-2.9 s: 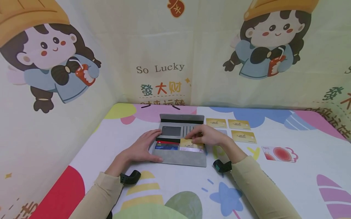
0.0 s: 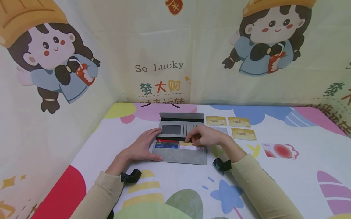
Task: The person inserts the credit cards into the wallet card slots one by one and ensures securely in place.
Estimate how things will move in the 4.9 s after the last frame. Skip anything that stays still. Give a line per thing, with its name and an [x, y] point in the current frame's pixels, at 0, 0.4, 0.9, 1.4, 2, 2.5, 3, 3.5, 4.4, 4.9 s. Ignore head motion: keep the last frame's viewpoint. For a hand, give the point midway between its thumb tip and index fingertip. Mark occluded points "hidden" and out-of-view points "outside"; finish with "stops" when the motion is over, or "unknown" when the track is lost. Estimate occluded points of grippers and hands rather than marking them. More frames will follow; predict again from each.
right hand: [189, 145] [189, 145] [189, 144] [189, 140] [198, 134] [213, 134] [228, 136] [251, 135] [272, 145] [273, 152]

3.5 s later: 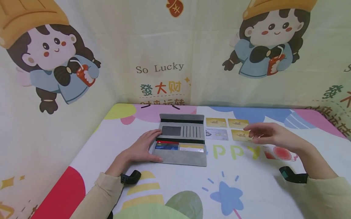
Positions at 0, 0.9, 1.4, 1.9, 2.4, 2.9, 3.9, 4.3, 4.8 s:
pink and red credit card: [279, 153] [279, 153] [279, 153] [275, 153] [276, 157] [268, 156] [246, 146] [231, 139] [215, 134]
right hand: [250, 137] [272, 146] [272, 153] [273, 154] [275, 152] [269, 148] [247, 138] [234, 132] [218, 127]

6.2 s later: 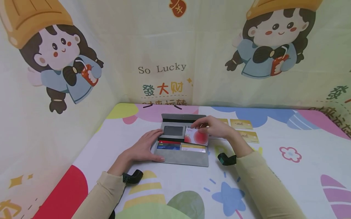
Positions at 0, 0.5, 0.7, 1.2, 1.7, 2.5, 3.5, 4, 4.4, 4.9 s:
pink and red credit card: [196, 136] [194, 138] [194, 139] [194, 140] stops
right hand: [195, 129] [193, 132] [193, 133] [192, 134] [191, 135] [191, 138] [190, 136] [190, 139] [191, 142] [190, 142]

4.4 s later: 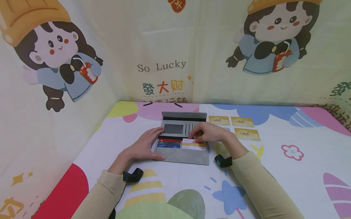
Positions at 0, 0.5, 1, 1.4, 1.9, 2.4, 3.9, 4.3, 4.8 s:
right hand: [192, 141] [191, 141] [191, 142] [191, 142] [193, 138] [196, 134] [222, 130] [223, 130] [223, 134]

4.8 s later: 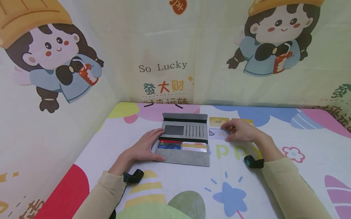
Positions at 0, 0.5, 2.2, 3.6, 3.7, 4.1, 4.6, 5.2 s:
silver credit card: [219, 134] [219, 134] [219, 130] [215, 132] [215, 132] [214, 133] [214, 133] [210, 132]
right hand: [224, 135] [224, 135] [223, 131] [218, 132] [217, 133] [219, 134] [222, 134] [215, 133]

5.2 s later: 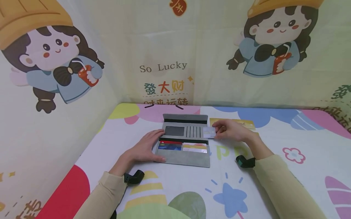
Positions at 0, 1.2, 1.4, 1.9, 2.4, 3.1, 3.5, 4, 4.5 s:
right hand: [215, 133] [209, 133] [207, 133] [206, 133] [207, 132] [221, 127] [233, 127] [248, 130] [255, 135]

